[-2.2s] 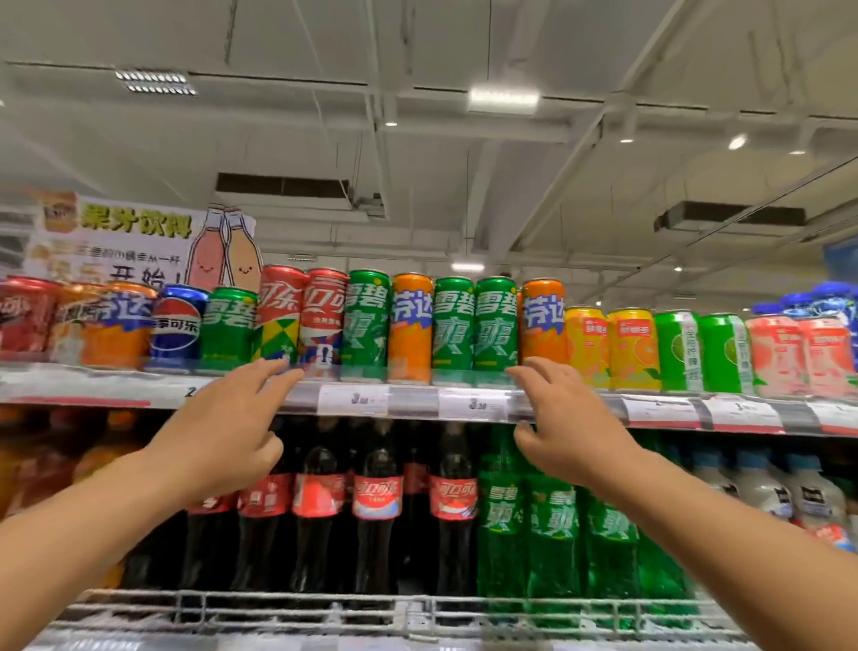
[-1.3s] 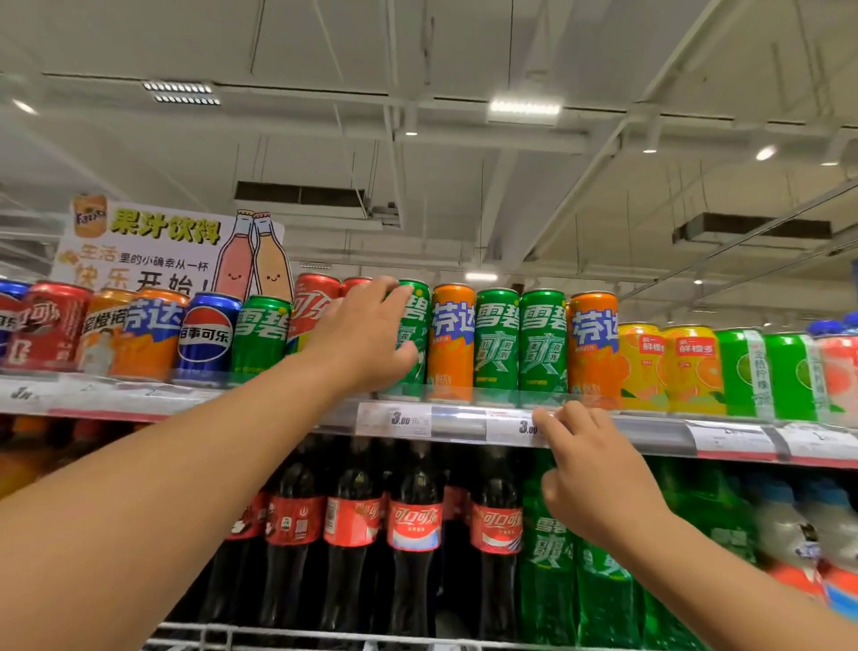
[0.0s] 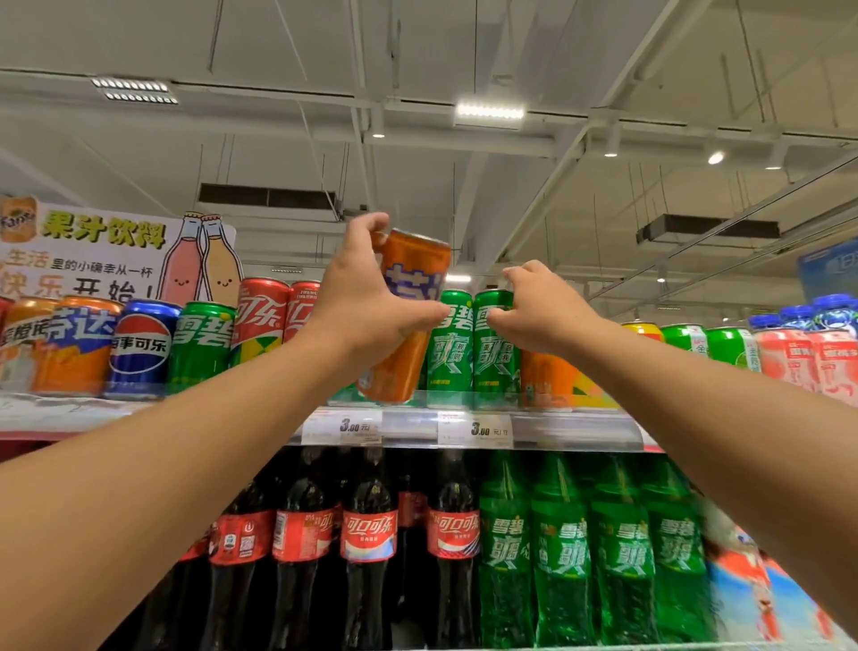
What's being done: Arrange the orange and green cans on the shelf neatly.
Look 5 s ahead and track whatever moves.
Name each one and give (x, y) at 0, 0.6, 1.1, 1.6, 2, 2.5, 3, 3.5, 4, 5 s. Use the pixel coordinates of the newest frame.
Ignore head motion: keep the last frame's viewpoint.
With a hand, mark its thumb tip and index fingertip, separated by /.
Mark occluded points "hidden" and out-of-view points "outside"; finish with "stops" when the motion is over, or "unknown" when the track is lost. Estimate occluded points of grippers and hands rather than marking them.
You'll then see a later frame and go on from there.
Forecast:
slim orange Fanta can: (402, 317) (346, 448) (342, 460) (331, 455) (329, 462) (329, 465) (332, 465) (343, 465) (512, 302) (498, 349)
slim green Sprite can: (495, 346) (495, 344) (496, 311) (418, 320) (403, 322) (403, 345) stops
left hand: (447, 307)/(392, 216) (390, 417)/(363, 392) (379, 426)/(359, 399) (359, 420)/(352, 396) (359, 424)/(351, 397) (361, 426)/(351, 397) (367, 426)/(354, 399) (368, 427)/(369, 386) (378, 458)/(386, 417) (367, 461)/(384, 422)
right hand: (489, 309)/(500, 276) (464, 313)/(494, 281) (466, 290)/(496, 239) (392, 289)/(419, 245) (381, 285)/(411, 263) (378, 317)/(409, 302) (339, 320)/(357, 311) (315, 406)/(356, 387) (487, 267)/(511, 228) (473, 310)/(500, 303)

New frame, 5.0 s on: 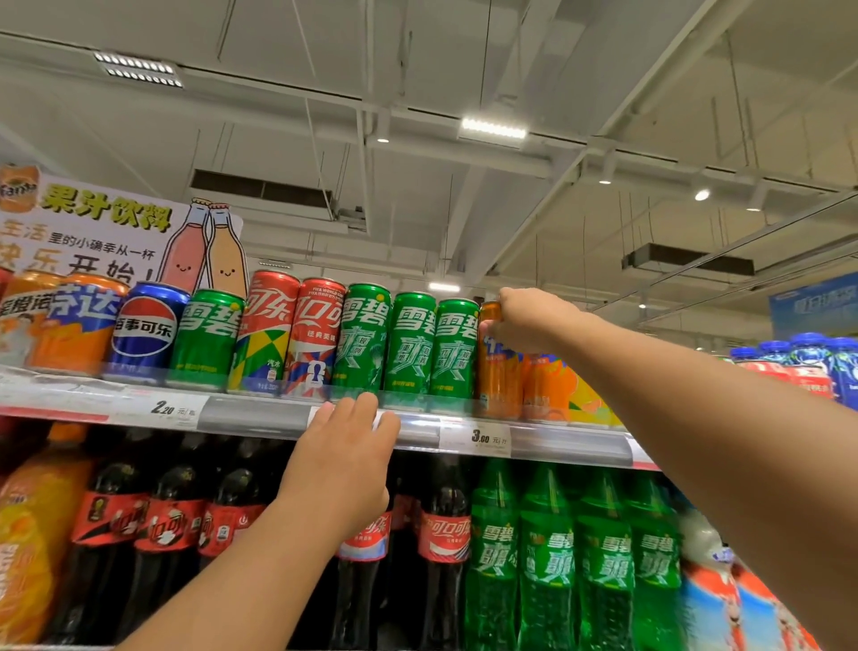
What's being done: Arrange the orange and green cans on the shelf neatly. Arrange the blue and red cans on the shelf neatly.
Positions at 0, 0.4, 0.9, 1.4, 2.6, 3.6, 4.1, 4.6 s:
left hand: (369, 460)/(387, 423) (371, 467)/(389, 418) (351, 473)/(387, 405) (273, 493)/(312, 405) outside/(9, 369) outside/(15, 370) outside outside
right hand: (479, 321)/(504, 316) (481, 344)/(491, 305) (456, 481)/(437, 429) (442, 499)/(431, 421) (160, 450)/(171, 372) (91, 425)/(123, 410) (67, 404)/(138, 390) (65, 396)/(137, 386)

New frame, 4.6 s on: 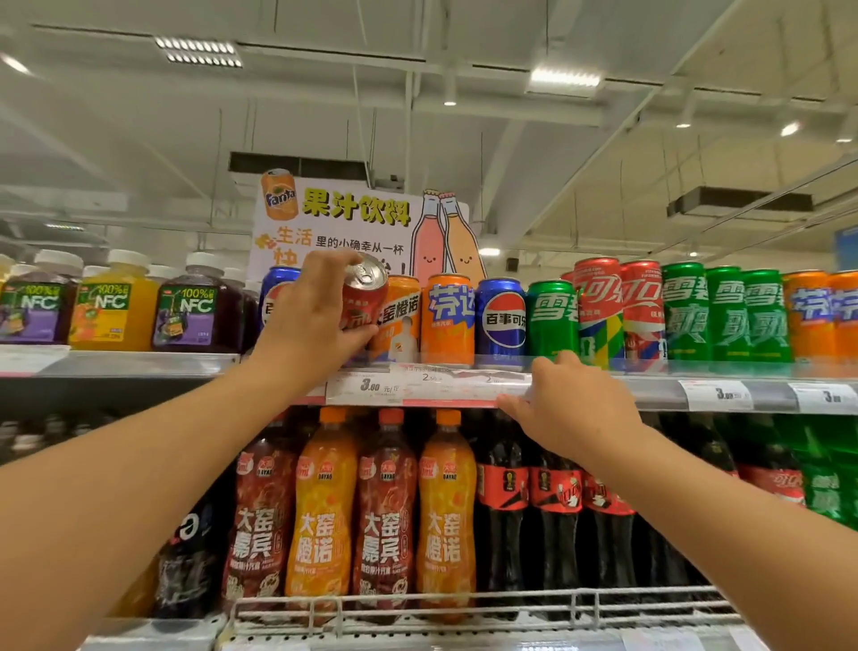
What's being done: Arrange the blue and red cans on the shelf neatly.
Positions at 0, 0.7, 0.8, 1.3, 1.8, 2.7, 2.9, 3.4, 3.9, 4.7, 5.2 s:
short red Coca-Cola can: (357, 298) (354, 418) (351, 416) (353, 423) (348, 428) (352, 428) (357, 426) (358, 424) (523, 301) (502, 322) (499, 325)
blue Pepsi can: (501, 322) (502, 323) (503, 322) (504, 320) (381, 243) (352, 313) (339, 314) stops
left hand: (379, 330)/(358, 260) (389, 416)/(365, 361) (385, 415)/(364, 366) (387, 417)/(374, 370) (381, 421)/(367, 369) (383, 422)/(360, 378) (383, 419)/(369, 374) (387, 419)/(377, 367) (400, 416)/(394, 355) (385, 439)/(390, 360) (380, 448)/(388, 362)
right hand: (496, 388)/(535, 374) (481, 301)/(497, 280) (483, 295)/(503, 275) (480, 300)/(502, 267) (348, 212)/(373, 188) (308, 290)/(345, 287) (319, 284)/(336, 282) (334, 386)/(367, 364) (505, 263)/(520, 244) (487, 289)/(507, 286) (492, 306)/(501, 272)

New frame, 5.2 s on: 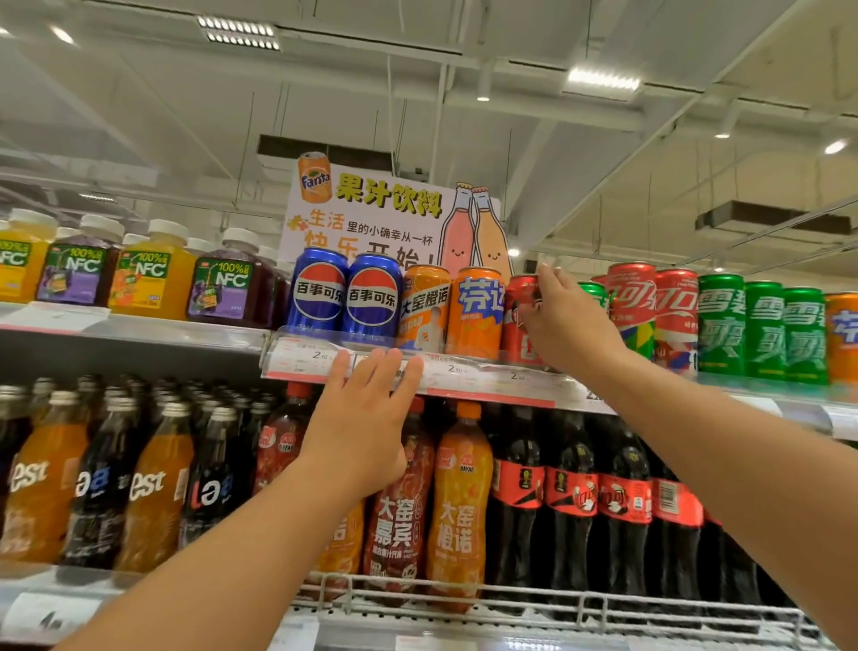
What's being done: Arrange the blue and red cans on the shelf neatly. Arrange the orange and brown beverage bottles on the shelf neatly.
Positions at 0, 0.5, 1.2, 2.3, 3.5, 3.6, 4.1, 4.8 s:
brown soda bottle with red cap: (279, 450) (279, 450) (279, 450) (283, 485) (263, 476) (279, 461) (521, 520) (646, 601)
left hand: (401, 434)/(415, 350) (382, 578)/(399, 484) outside (251, 592)/(256, 519) (231, 648)/(261, 568) outside/(278, 581) (435, 478)/(447, 459) (512, 468)/(463, 434)
right hand: (523, 302)/(534, 269) (513, 455)/(502, 378) outside/(454, 639) (248, 423)/(279, 413) (217, 454)/(264, 408) (234, 437)/(284, 391) (505, 485)/(533, 427) (641, 557)/(663, 514)

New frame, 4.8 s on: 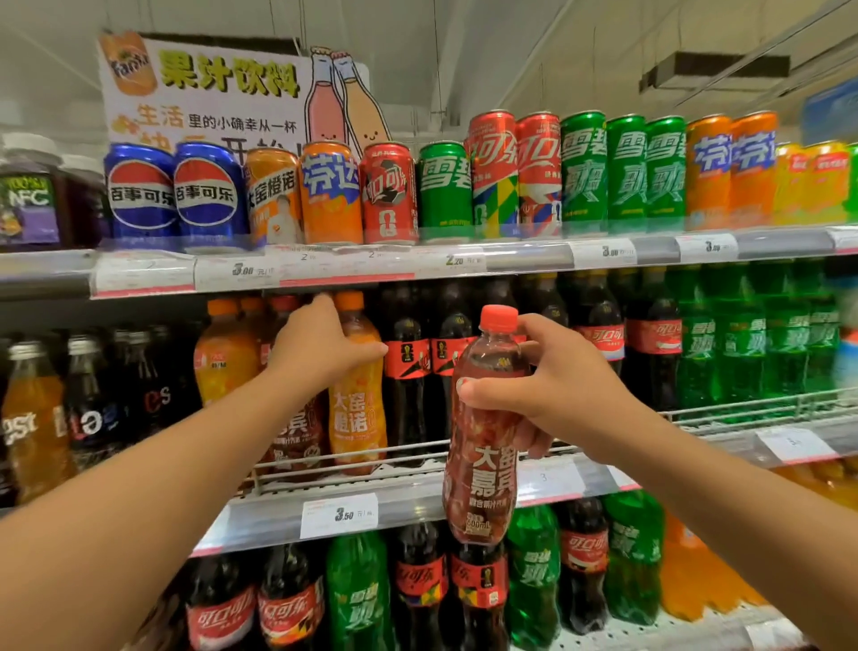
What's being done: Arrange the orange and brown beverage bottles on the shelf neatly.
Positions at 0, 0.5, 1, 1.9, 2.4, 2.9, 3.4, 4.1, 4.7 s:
brown soda bottle with red cap: (485, 427) (464, 422) (358, 351) (354, 385) (352, 370) stops
orange soda bottle with orange cap: (355, 385) (344, 377) (193, 425) (128, 475) (130, 486) (54, 511) outside (106, 397) (154, 403)
left hand: (388, 345)/(339, 323) (376, 363)/(333, 335) (228, 380)/(192, 340) (160, 414)/(130, 381) (172, 406)/(127, 399) (68, 416)/(58, 387) (67, 576)/(60, 488) (31, 605)/(63, 511) (31, 610)/(59, 511)
right hand: (460, 389)/(488, 351) (439, 390)/(460, 343) (332, 325)/(357, 282) (320, 351)/(352, 337) (193, 416)/(237, 338) outside/(57, 419) outside (69, 408)/(113, 314) (131, 392)/(168, 357)

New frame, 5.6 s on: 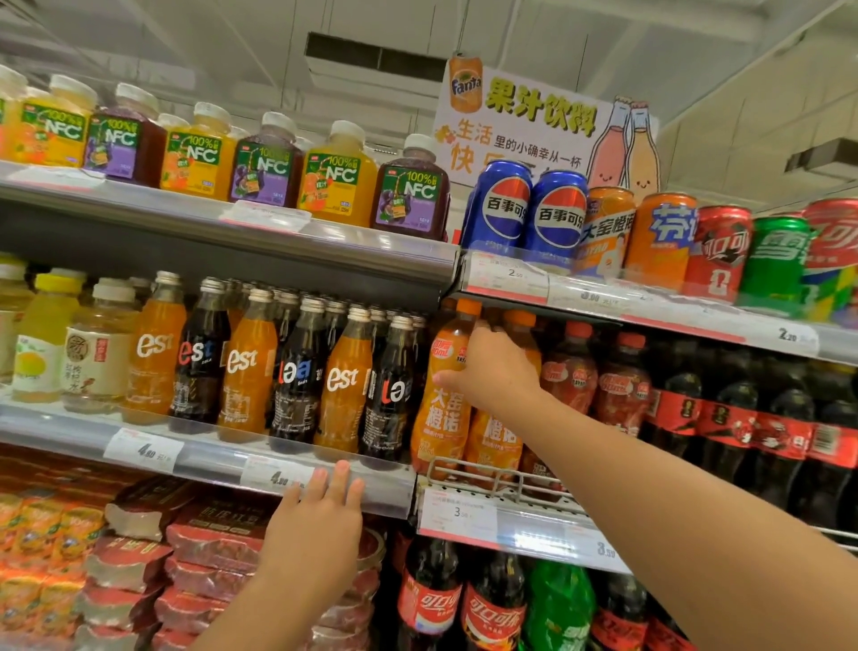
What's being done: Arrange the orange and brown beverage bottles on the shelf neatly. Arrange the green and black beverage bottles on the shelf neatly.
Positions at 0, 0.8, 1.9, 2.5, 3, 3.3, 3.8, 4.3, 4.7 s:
green Sprite bottle with yellow cap: (558, 609) (558, 609) (558, 609) (558, 609) (558, 609) (567, 643) (567, 642) outside outside
left hand: (341, 530)/(360, 462) (341, 539)/(357, 463) (253, 538)/(288, 455) (539, 623)/(557, 530) outside/(610, 595) (607, 571)/(566, 558) (598, 572)/(573, 546) (618, 603)/(611, 610) (643, 632)/(646, 628)
right hand: (433, 374)/(470, 334) (429, 521)/(431, 470) (446, 572)/(441, 482) outside/(804, 600) outside/(828, 597) outside/(826, 593) outside/(826, 592) outside (798, 602)/(803, 605)

